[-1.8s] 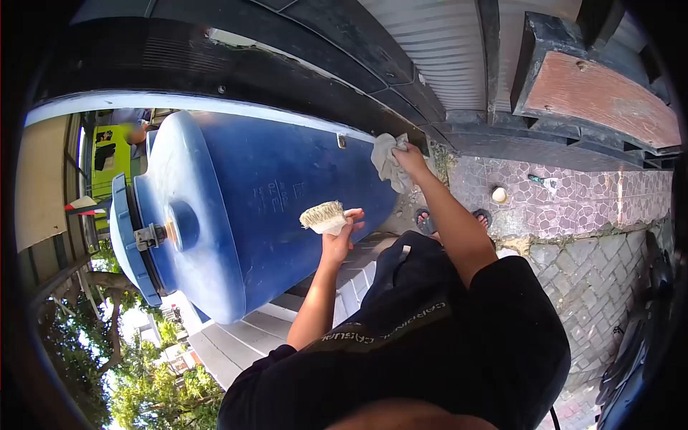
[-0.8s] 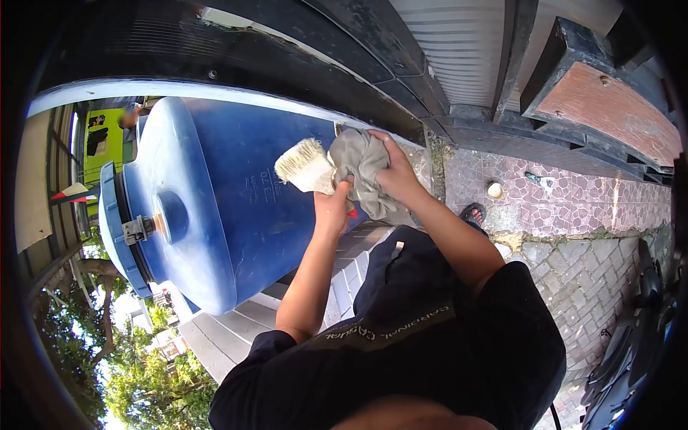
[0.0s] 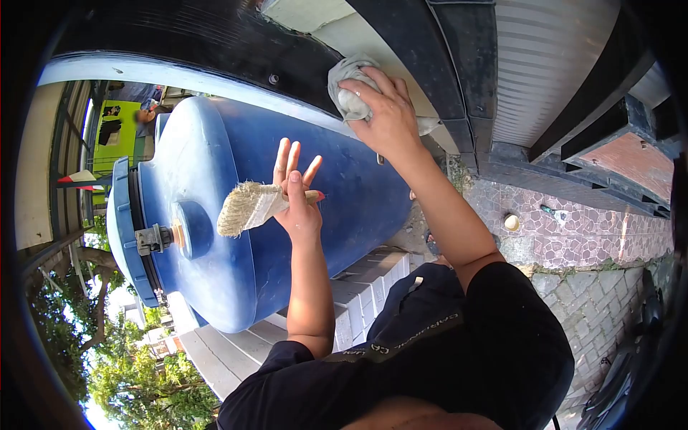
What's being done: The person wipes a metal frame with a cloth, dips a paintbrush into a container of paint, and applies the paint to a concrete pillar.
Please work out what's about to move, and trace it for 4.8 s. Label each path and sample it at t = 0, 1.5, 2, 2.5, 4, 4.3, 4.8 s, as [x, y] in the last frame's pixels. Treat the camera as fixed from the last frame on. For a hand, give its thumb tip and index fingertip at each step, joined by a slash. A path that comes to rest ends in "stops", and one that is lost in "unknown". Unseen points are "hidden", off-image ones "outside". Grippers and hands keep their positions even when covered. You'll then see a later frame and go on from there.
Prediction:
gray cloth rag: [354, 88] [398, 142] [396, 140] [351, 109] [539, 281] [535, 273] [552, 257]
wide paintbrush with red-tipped handle: [264, 204] [286, 174] [284, 172] [279, 171] [446, 238] [449, 234] [456, 234]
left hand: [294, 170]/[289, 146] [316, 147]/[308, 126] [318, 149]/[302, 123] [314, 151]/[302, 124] [457, 248]/[446, 257] [456, 245]/[450, 256] [465, 247]/[459, 256]
right hand: [352, 119]/[344, 84] [418, 141]/[430, 126] [426, 154]/[433, 131] [383, 116]/[394, 93] [553, 297]/[546, 280] [545, 291]/[536, 272] [569, 285]/[562, 264]

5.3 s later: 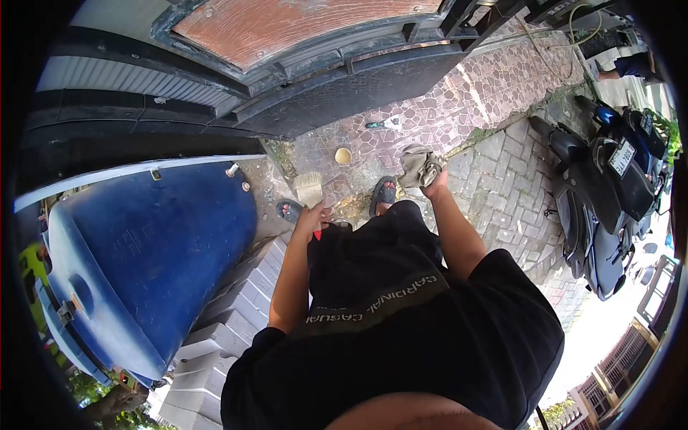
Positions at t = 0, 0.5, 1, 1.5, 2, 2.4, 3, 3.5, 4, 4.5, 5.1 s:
gray cloth rag: [420, 168] [426, 125] [417, 123] stops
wide paintbrush with red-tipped handle: [312, 198] [325, 202] [357, 189] [372, 185] [407, 185] [398, 179] [404, 182] [406, 182] [388, 171] [329, 157] [305, 143]
small cup of cream paint: [343, 156] [343, 156] [343, 156] [343, 156] [343, 156] [343, 156] [343, 157] [344, 161] [345, 186] [326, 191] [300, 187]
left hand: [323, 200]/[325, 204] [337, 205]/[341, 214] [364, 194]/[364, 195] [374, 192]/[370, 195] [334, 178]/[326, 180] [345, 163]/[334, 162] [342, 162]/[334, 165] [339, 167]/[334, 168] [335, 193]/[333, 193] [308, 198]/[314, 200] [277, 203]/[282, 199]
right hand: [441, 162]/[424, 154] [434, 140]/[431, 140] [361, 192]/[363, 204] [373, 185]/[367, 189] [407, 185]/[406, 189] [400, 184]/[402, 185] [406, 189]/[407, 191] [406, 188]/[409, 189] [388, 184]/[392, 180] [328, 181]/[335, 170] [313, 178]/[311, 163]

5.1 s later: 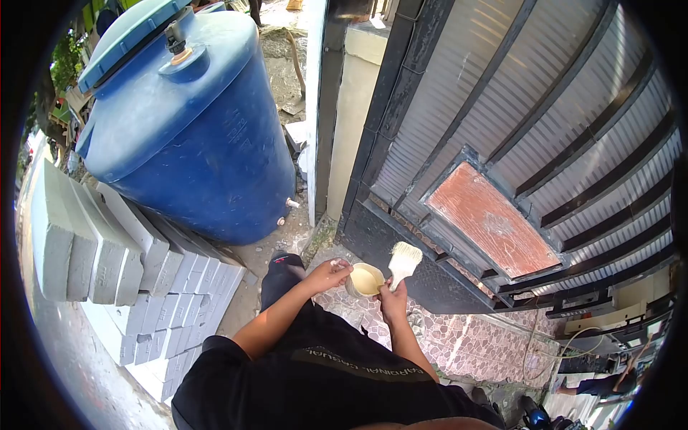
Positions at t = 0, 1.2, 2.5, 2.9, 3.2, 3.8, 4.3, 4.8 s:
wide paintbrush with red-tipped handle: [401, 268] [354, 213] [389, 138] [374, 129] [377, 160] [367, 162] [361, 157] [359, 157]
small cup of cream paint: [365, 281] [325, 213] [344, 170] [349, 158] [355, 183] [355, 190] [348, 181] [349, 182]
left hand: [350, 271]/[347, 272] [311, 201]/[314, 213] [334, 146]/[357, 163] [349, 131]/[366, 152] [363, 151]/[374, 179] [361, 153]/[376, 177] [354, 144]/[366, 166] [352, 145]/[365, 165]
right hand: [380, 286]/[389, 279] [330, 222]/[343, 218] [377, 159]/[377, 155] [402, 156]/[383, 148] [325, 194]/[387, 169] [374, 164]/[376, 174] [363, 154]/[367, 164] [358, 155]/[363, 163]

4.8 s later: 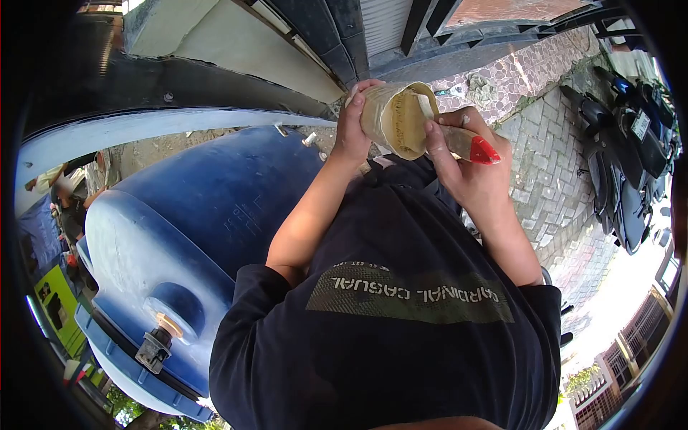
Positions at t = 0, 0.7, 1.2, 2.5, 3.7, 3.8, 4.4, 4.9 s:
wide paintbrush with red-tipped handle: [432, 127] [426, 105] [404, 122] [362, 130] [360, 96] [360, 97] [321, 94] [307, 93]
small cup of cream paint: [398, 119] [392, 114] [373, 115] [350, 123] [301, 124] [296, 126] [271, 126] [262, 130]
left hand: [351, 92]/[380, 84] [383, 159]/[384, 82] [378, 154]/[368, 79] [361, 157]/[335, 85] [328, 154]/[269, 93] [324, 154]/[267, 92] [308, 152]/[241, 98] [301, 151]/[227, 105]
right hand: [431, 127]/[446, 128] [446, 93]/[449, 96] [419, 154]/[425, 135] [402, 169]/[379, 149] [403, 109]/[400, 88] [408, 109]/[402, 90] [367, 98]/[366, 82] [361, 101]/[365, 85]

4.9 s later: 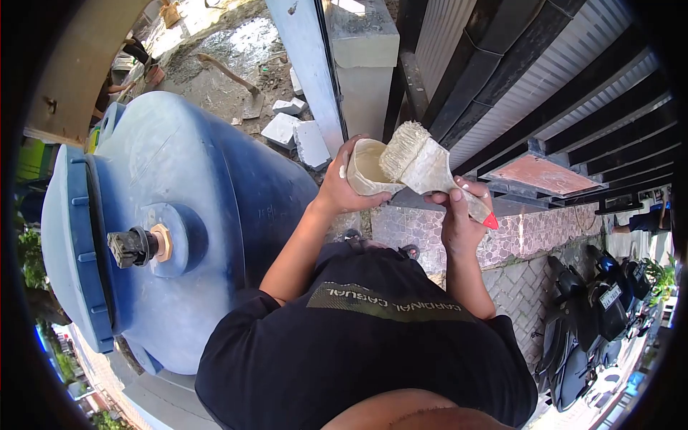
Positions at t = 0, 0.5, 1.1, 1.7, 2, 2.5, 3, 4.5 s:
wide paintbrush with red-tipped handle: [430, 170] [434, 173] [429, 172] [420, 67] [403, 13] outside outside outside
small cup of cream paint: [373, 169] [380, 168] [375, 168] [369, 163] [361, 174] [358, 184] [348, 189] [352, 188]
left hand: [387, 198]/[363, 137] [395, 198]/[371, 136] [389, 198]/[366, 136] [380, 194]/[355, 136] [371, 205]/[341, 145] [368, 214]/[344, 152] [359, 219]/[331, 157] [358, 219]/[336, 157]
right hand: [455, 191]/[458, 184] [452, 202]/[460, 195] [449, 204]/[456, 193] [450, 89]/[452, 87] [406, 35]/[422, 38] outside outside outside

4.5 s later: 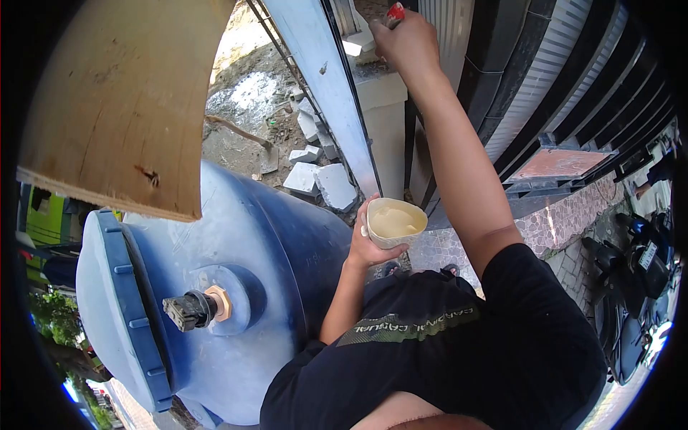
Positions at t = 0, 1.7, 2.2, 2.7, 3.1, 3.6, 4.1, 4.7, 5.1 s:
wide paintbrush with red-tipped handle: [374, 32] [375, 37] [384, 45] [373, 42] [365, 23] [357, 24] [351, 13] [339, 8] [343, 21]
right hand: [372, 26]/[381, 25] [376, 22]/[388, 18] [373, 14]/[374, 3] [372, 5]/[384, 6] outside [346, 16]/[356, 12] [340, 2]/[350, 7] [327, 4]/[340, 3] [334, 15]/[344, 10]

